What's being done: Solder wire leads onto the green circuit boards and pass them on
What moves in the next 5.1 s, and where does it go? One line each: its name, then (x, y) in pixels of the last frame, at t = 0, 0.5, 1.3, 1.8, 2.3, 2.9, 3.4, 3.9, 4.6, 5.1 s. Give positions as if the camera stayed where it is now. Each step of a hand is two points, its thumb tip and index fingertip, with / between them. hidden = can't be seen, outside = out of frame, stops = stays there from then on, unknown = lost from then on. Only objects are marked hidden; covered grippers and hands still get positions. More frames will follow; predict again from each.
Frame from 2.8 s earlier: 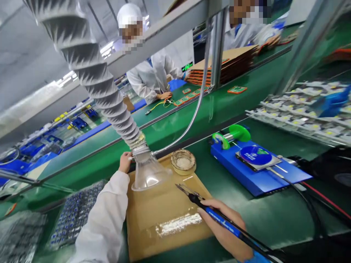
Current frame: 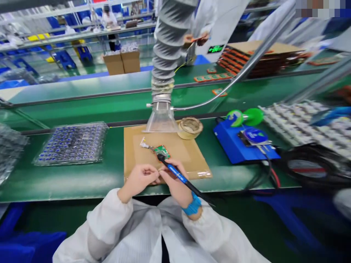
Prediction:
blue and black soldering iron: (174, 170) (177, 175) (172, 171) (167, 165) (178, 154) (190, 163) (188, 163) (188, 164) (192, 163) (212, 148)
left hand: (162, 174)/(158, 178) (163, 178)/(160, 179) (162, 177)/(158, 180) (157, 171)/(153, 172) (150, 157)/(149, 161) stops
right hand: (160, 170)/(164, 162) (161, 175)/(165, 167) (161, 174)/(165, 164) (158, 167)/(159, 159) (170, 152)/(169, 146) (181, 160)/(183, 160) (179, 161)/(181, 160) (179, 161)/(180, 161) (184, 159)/(186, 160) (204, 145)/(206, 140)

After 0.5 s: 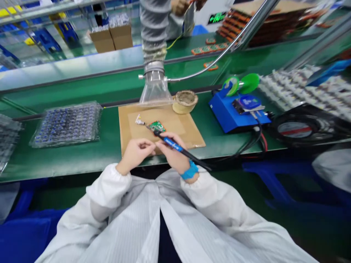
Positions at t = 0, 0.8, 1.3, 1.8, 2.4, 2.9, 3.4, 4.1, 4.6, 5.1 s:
blue and black soldering iron: (171, 143) (167, 139) (162, 136) (172, 126) (184, 133) (182, 134) (183, 134) (186, 133) (206, 118) (203, 125)
green circuit board with orange frame and wire leads: (157, 128) (157, 128) (157, 128) (157, 128) (157, 128) (157, 128) (157, 128) (157, 128) (157, 127) (125, 113)
left hand: (158, 147)/(155, 150) (157, 146)/(154, 150) (152, 142)/(149, 145) (146, 133)/(145, 136) (149, 133)/(148, 136) (149, 133)/(148, 136) (149, 133)/(148, 136) (149, 133)/(148, 136) (148, 134)/(147, 136) (117, 104)/(115, 108)
right hand: (156, 144)/(160, 138) (156, 143)/(159, 134) (154, 139)/(154, 132) (165, 125)/(164, 120) (176, 131)/(177, 132) (174, 133)/(176, 133) (174, 133)/(175, 133) (179, 131)/(180, 132) (198, 115)/(200, 111) (193, 121)/(195, 117)

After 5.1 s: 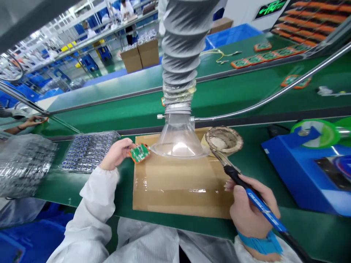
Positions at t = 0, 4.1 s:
blue and black soldering iron: (252, 196) (244, 196)
left hand: (133, 141)/(131, 143) (151, 125)/(151, 126)
right hand: (234, 184)/(239, 177) (226, 185)/(227, 178)

